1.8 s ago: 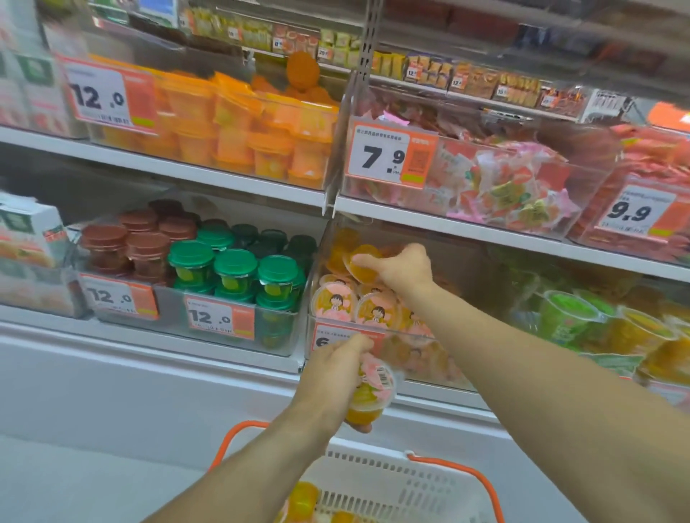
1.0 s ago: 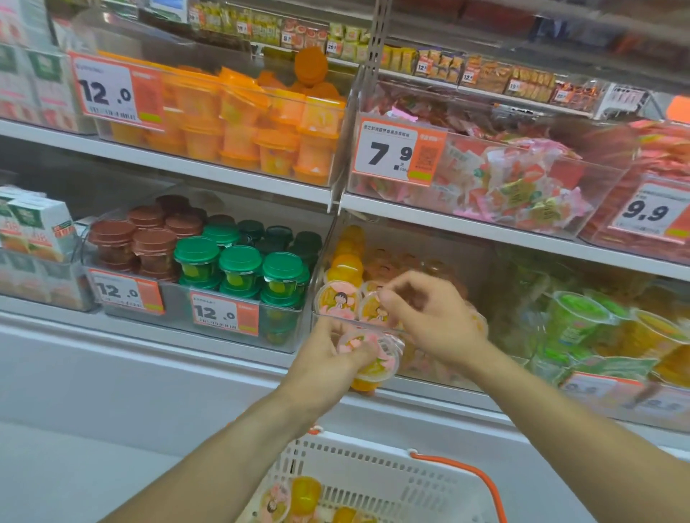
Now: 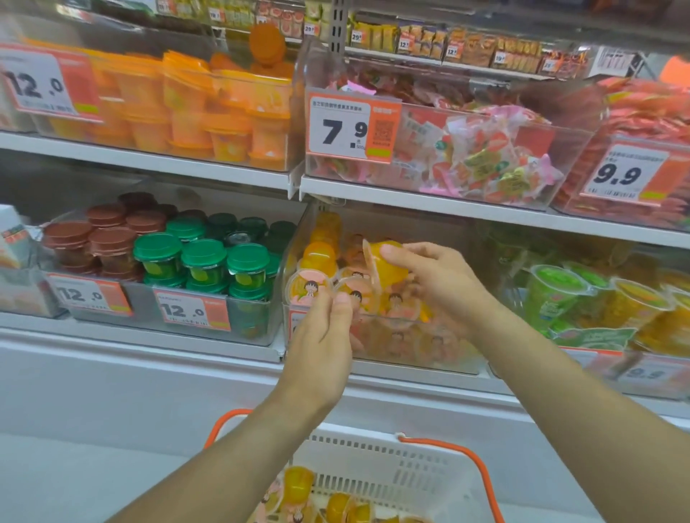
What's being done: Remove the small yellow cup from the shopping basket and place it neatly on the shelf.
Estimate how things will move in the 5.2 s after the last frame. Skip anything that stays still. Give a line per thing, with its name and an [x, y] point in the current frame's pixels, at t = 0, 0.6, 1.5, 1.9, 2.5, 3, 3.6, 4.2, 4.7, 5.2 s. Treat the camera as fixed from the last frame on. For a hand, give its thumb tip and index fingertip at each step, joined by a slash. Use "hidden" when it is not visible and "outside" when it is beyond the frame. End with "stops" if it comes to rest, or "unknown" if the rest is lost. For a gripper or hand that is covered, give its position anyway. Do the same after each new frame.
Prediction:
small yellow jelly cup: [386, 264] [360, 238] [358, 229] stops
small yellow jelly cup: hidden hidden hidden hidden outside outside [380, 454] [421, 386] [414, 370] [410, 356]
small yellow jelly cup: hidden hidden hidden hidden outside outside [302, 470] [324, 465] [362, 439] [349, 424]
left hand: [341, 283]/[358, 294] [333, 292]/[355, 317] [340, 302]/[355, 326] [340, 441]/[321, 454] outside outside [300, 449]/[315, 450] [382, 395]/[373, 425] [388, 345]/[385, 372] [364, 325]/[367, 352]
right hand: [378, 250]/[385, 258] [348, 226]/[366, 227] [378, 221]/[379, 230] [348, 383]/[350, 378] outside outside [370, 422]/[356, 432] [408, 360]/[379, 393] [404, 347]/[370, 351] [422, 332]/[380, 338]

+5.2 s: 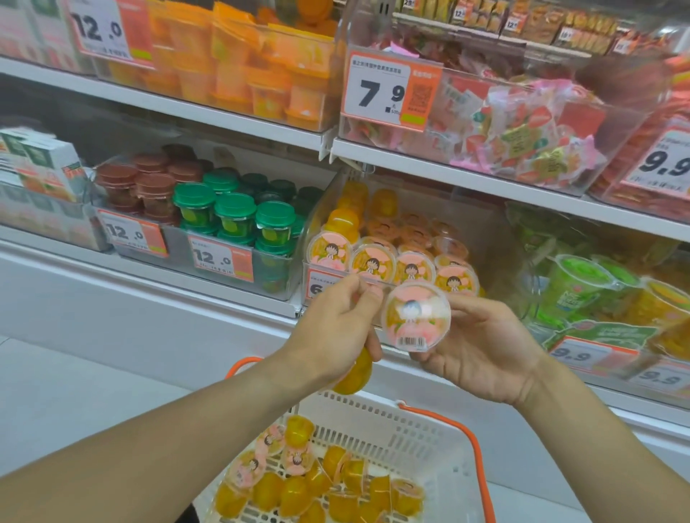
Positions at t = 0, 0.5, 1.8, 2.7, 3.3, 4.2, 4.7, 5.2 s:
small yellow jelly cup: [416, 317] [401, 224] [383, 215] stops
small yellow jelly cup: [351, 372] [349, 372] [392, 323] [411, 215] [380, 232] [390, 231] stops
left hand: [377, 285]/[377, 311] [362, 292]/[368, 314] [416, 309]/[396, 293] [368, 283]/[371, 277] [360, 292]/[363, 285] [376, 249]/[372, 234] [357, 252]/[376, 238] [361, 248]/[381, 233]
right hand: [431, 295]/[390, 299] [389, 202]/[412, 216] [389, 315]/[369, 316] [409, 217]/[431, 201] [373, 233]/[397, 219] [385, 258]/[395, 258] [422, 265]/[415, 259] [428, 274]/[436, 267]

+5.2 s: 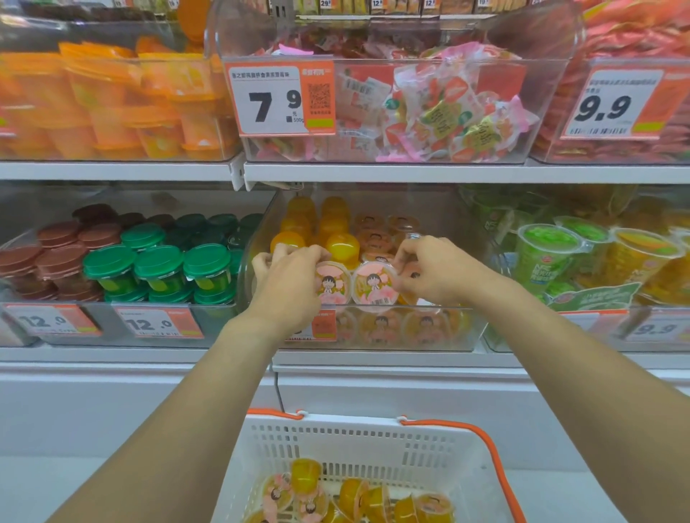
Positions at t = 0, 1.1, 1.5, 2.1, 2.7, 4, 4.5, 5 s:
small yellow jelly cup: hidden hidden hidden hidden hidden outside outside [318, 459]
yellow jelly cup with cartoon lid: [374, 286] [374, 286] [375, 286] [387, 285] [390, 286] hidden hidden [378, 286]
yellow jelly cup with cartoon lid: [414, 280] [415, 281] [416, 284] [426, 286] [427, 284] hidden hidden [428, 284]
left hand: [312, 273]/[330, 250] [337, 274]/[336, 265] [373, 276]/[368, 260] [391, 278]/[385, 259] [392, 273]/[386, 264] outside outside [304, 451]/[302, 507]
right hand: [390, 283]/[397, 273] [397, 290]/[402, 283] [404, 296]/[399, 281] [426, 281]/[421, 262] [434, 288]/[414, 263] outside outside [336, 481]/[349, 466]

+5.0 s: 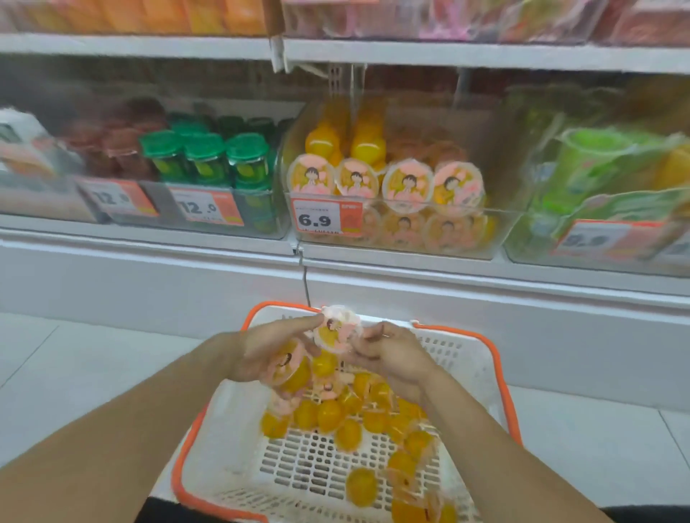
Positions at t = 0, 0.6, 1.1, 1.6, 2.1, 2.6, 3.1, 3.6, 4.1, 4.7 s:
small yellow jelly cup: [337, 329] [377, 219] [424, 126] [425, 124] [407, 118] stops
small yellow jelly cup: [287, 366] [339, 271] [349, 262] [361, 251] [360, 240] [383, 214] [398, 191] [425, 134] [421, 141] [411, 136]
left hand: [327, 319]/[322, 362] [360, 185]/[381, 214] [331, 198]/[360, 225] [350, 203]/[362, 207] [347, 205]/[365, 208] [355, 193]/[381, 194] [369, 166]/[386, 153] [347, 183]/[353, 205] [340, 188]/[354, 210] [331, 417]/[324, 427]
right hand: [352, 348]/[363, 338] [396, 211]/[364, 207] [406, 114]/[449, 112] [395, 113]/[419, 112] [427, 118]/[426, 118] [386, 231]/[385, 189] [403, 179]/[385, 169] [401, 127]/[435, 118] [422, 132]/[433, 124] [405, 458]/[406, 452]

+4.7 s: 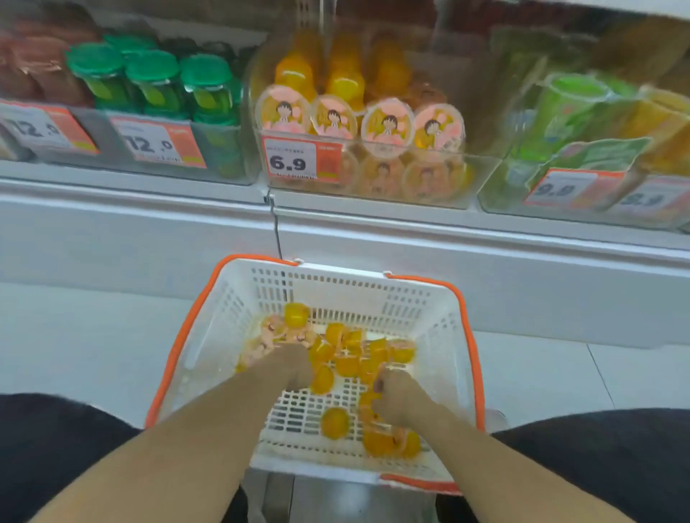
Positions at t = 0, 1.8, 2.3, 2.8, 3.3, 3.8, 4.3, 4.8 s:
small yellow jelly cup: [372, 404] [345, 251] [354, 207] [426, 78] [403, 83] [390, 91] stops
small yellow jelly cup: hidden hidden [315, 247] [311, 193] [327, 193] [329, 183] [334, 191] [335, 188]
right hand: [377, 399]/[379, 394] [371, 251]/[370, 250] [376, 205]/[352, 200] [448, 86]/[443, 62] [401, 93]/[413, 57] [387, 88]/[393, 70] [387, 122]/[391, 108] [438, 121]/[419, 108]

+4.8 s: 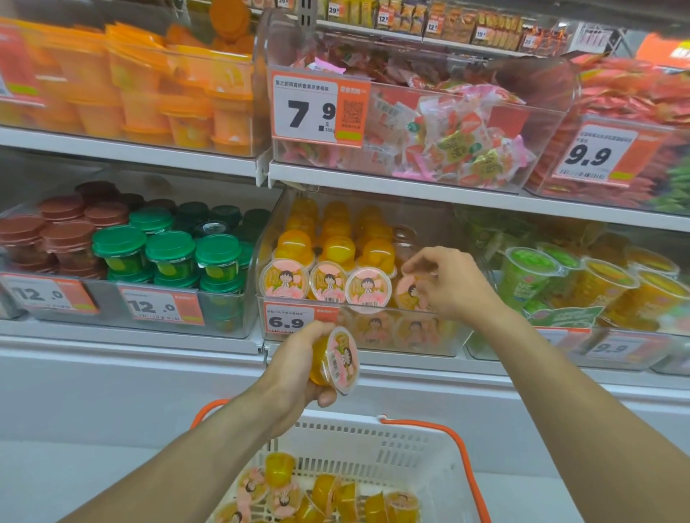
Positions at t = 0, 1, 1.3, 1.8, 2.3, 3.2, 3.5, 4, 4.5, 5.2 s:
small yellow jelly cup: [335, 359] [368, 342] [373, 333] [441, 256] [418, 227] [406, 229] stops
small yellow jelly cup: hidden hidden hidden hidden hidden outside outside outside outside [408, 395]
small yellow jelly cup: hidden hidden hidden hidden hidden outside outside outside outside [370, 461]
left hand: [336, 329]/[353, 347] [378, 321]/[415, 326] [357, 301]/[413, 312] [346, 306]/[382, 345] [350, 311]/[388, 363] [313, 463]/[304, 471] unknown
right hand: [422, 283]/[405, 272] [395, 333]/[380, 326] [385, 370]/[382, 325] [451, 257]/[458, 252] [410, 225]/[414, 220] [346, 429]/[340, 420] outside outside outside [404, 357]/[396, 365]

